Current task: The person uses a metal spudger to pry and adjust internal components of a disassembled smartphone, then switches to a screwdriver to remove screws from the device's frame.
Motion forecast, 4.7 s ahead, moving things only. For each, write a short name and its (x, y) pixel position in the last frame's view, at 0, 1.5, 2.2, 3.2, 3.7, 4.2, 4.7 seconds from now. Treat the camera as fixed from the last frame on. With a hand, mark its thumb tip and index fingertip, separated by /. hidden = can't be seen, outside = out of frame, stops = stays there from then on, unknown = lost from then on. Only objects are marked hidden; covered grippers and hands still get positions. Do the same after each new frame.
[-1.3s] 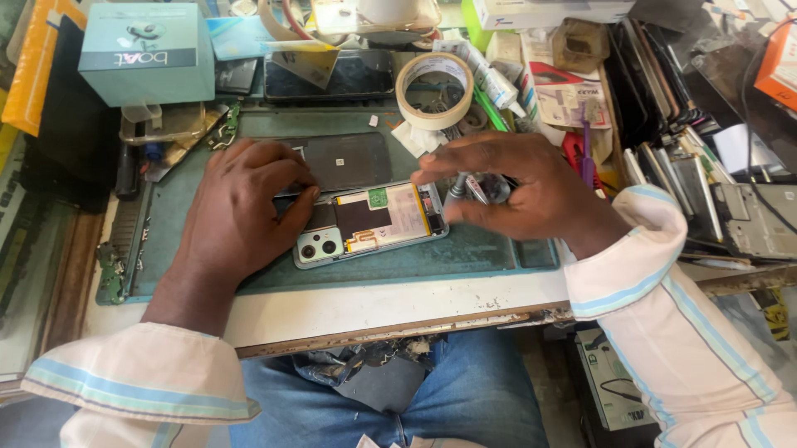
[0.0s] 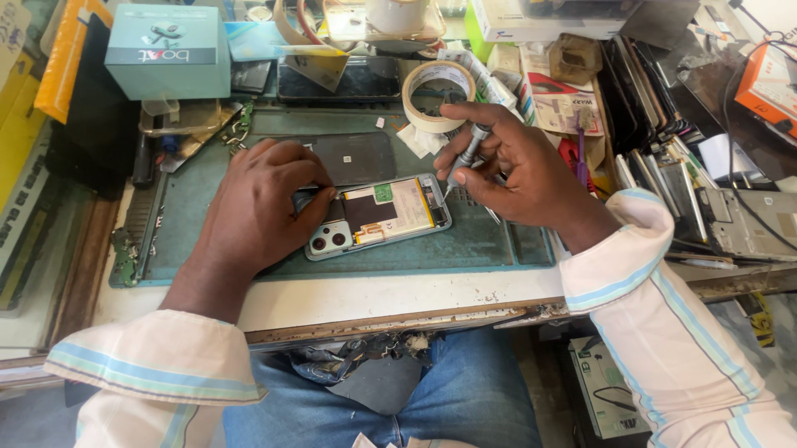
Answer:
gray precision screwdriver: (466, 157) (463, 156) (459, 162) (466, 159) (467, 161) (445, 141) (433, 140)
opened light-blue smartphone with exposed battery: (377, 217) (377, 215) (378, 217) (380, 215) (380, 216) (368, 202) (359, 203)
left hand: (327, 195)/(321, 185) (327, 197)/(323, 187) (328, 198)/(322, 189) (331, 200)/(326, 191) (343, 200)/(333, 189) (364, 202)/(337, 162) (353, 210)/(335, 171)
right hand: (459, 179)/(446, 111) (469, 168)/(440, 117) (462, 178)/(436, 120) (472, 169)/(445, 109) (470, 173)/(449, 109) (439, 160)/(423, 101) (422, 164)/(409, 104)

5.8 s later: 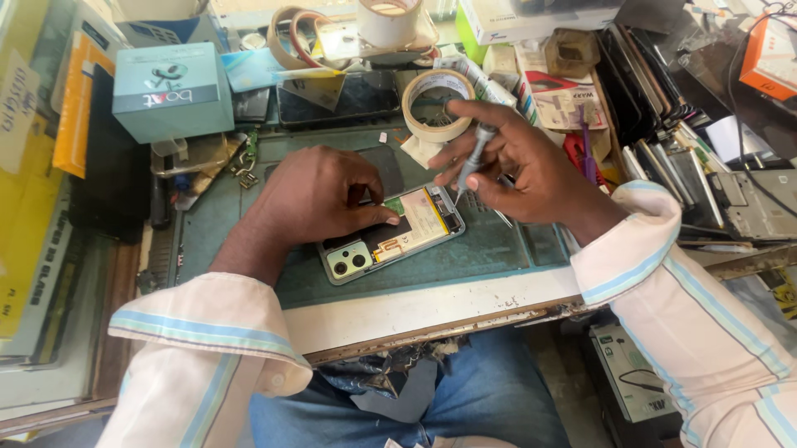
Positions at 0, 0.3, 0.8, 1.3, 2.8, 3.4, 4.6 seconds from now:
gray precision screwdriver: (472, 161) (468, 150) (448, 157) (460, 153) (453, 158) (451, 162) (454, 168)
left hand: (395, 230)/(371, 205) (385, 221)/(370, 199) (386, 200)/(382, 190) (362, 193)/(363, 180) (343, 177)/(352, 168) (356, 189)/(363, 181) (366, 197)/(366, 185)
right hand: (472, 181)/(453, 106) (460, 175)/(458, 99) (441, 169)/(453, 125) (445, 173)/(445, 120) (447, 175)/(431, 126) (466, 168)/(433, 128) (461, 162)/(428, 136)

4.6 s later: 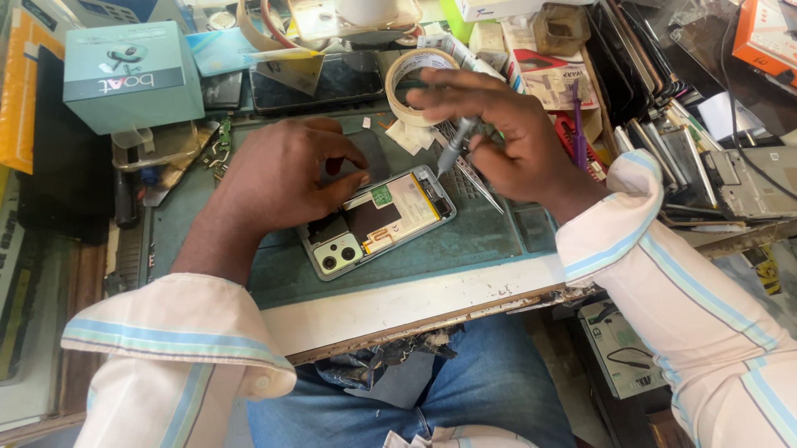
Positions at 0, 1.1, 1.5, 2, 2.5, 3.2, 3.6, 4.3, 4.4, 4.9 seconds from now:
gray precision screwdriver: (453, 147) (452, 135) (454, 138) (454, 139) (457, 129) (437, 133) (443, 121) (446, 119) (444, 119) (448, 126)
left hand: (358, 182)/(357, 169) (369, 190)/(369, 178) (368, 190)/(368, 178) (369, 189)/(368, 178) (366, 189)/(365, 177) (386, 194)/(384, 176) (353, 168)/(351, 159) (384, 227)/(362, 179) (381, 231)/(364, 182) (378, 234)/(367, 183)
right hand: (460, 140)/(424, 111) (463, 139)/(423, 96) (473, 139)/(424, 95) (456, 149)/(429, 95) (460, 147)/(438, 80) (443, 146)/(441, 99) (437, 133)/(439, 78) (435, 131)/(430, 75) (434, 132)/(428, 77) (425, 145)/(432, 94)

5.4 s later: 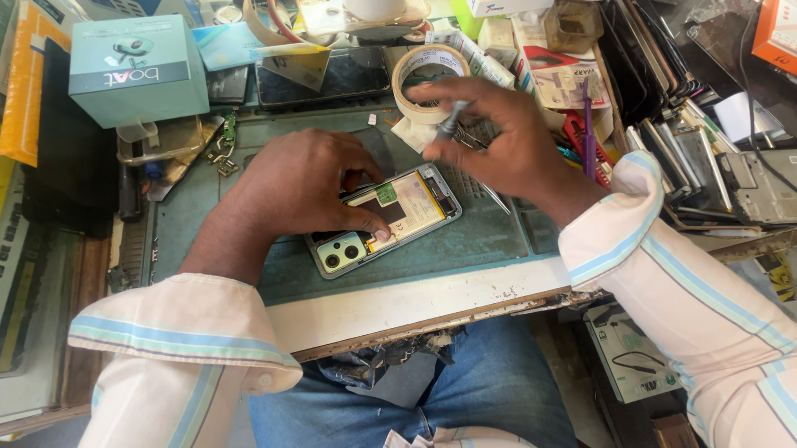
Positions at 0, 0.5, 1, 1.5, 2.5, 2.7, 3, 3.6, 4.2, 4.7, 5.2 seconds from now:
left hand: (380, 237)/(372, 185) (380, 236)/(372, 184) (380, 238)/(373, 184) (380, 237)/(373, 184) (381, 236)/(373, 183) (380, 236)/(375, 184) (369, 163)/(354, 140) (352, 145)/(347, 138) (355, 154)/(345, 146) (370, 176)/(362, 162) (377, 184)/(370, 164)
right hand: (435, 149)/(422, 94) (463, 131)/(426, 81) (462, 129)/(426, 84) (463, 127)/(426, 80) (464, 128)/(428, 78) (457, 122)/(429, 77) (442, 129)/(428, 71) (459, 127)/(428, 81) (447, 135)/(439, 55) (440, 133)/(428, 71) (442, 132)/(444, 75)

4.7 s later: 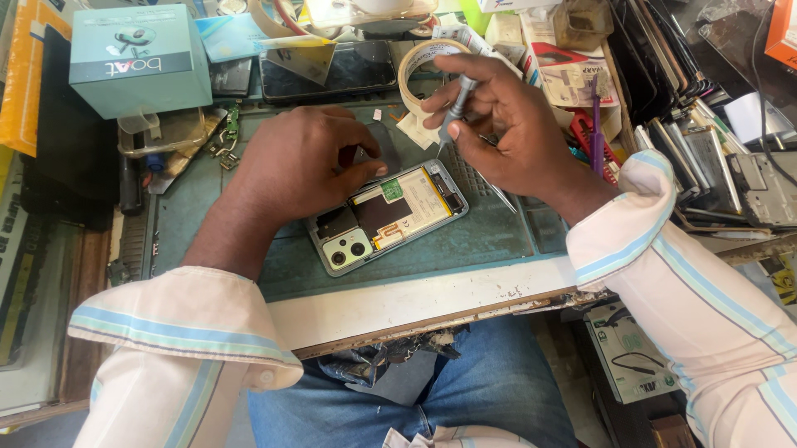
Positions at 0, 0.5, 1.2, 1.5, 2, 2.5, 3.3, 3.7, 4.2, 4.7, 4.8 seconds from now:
gray precision screwdriver: (455, 112) (455, 111) (456, 139) (462, 141) (458, 145) (466, 148) (465, 157) (495, 111) (517, 161) (547, 165) (552, 166)
left hand: (378, 172)/(370, 158) (385, 181)/(378, 160) (366, 158)/(364, 151) (358, 162)/(357, 150) (355, 160)/(355, 149) (355, 162)/(349, 153) (355, 168)/(345, 156) (362, 172)/(346, 158) (383, 207)/(347, 182) (381, 211)/(355, 180) (381, 210)/(355, 180)
right hand: (451, 130)/(441, 65) (454, 128)/(458, 70) (450, 156)/(448, 97) (449, 157)/(444, 99) (445, 161)/(438, 109) (447, 171)/(444, 116) (449, 181)/(443, 131) (493, 129)/(465, 116) (501, 186)/(481, 181) (521, 198)/(496, 176) (526, 203)/(502, 181)

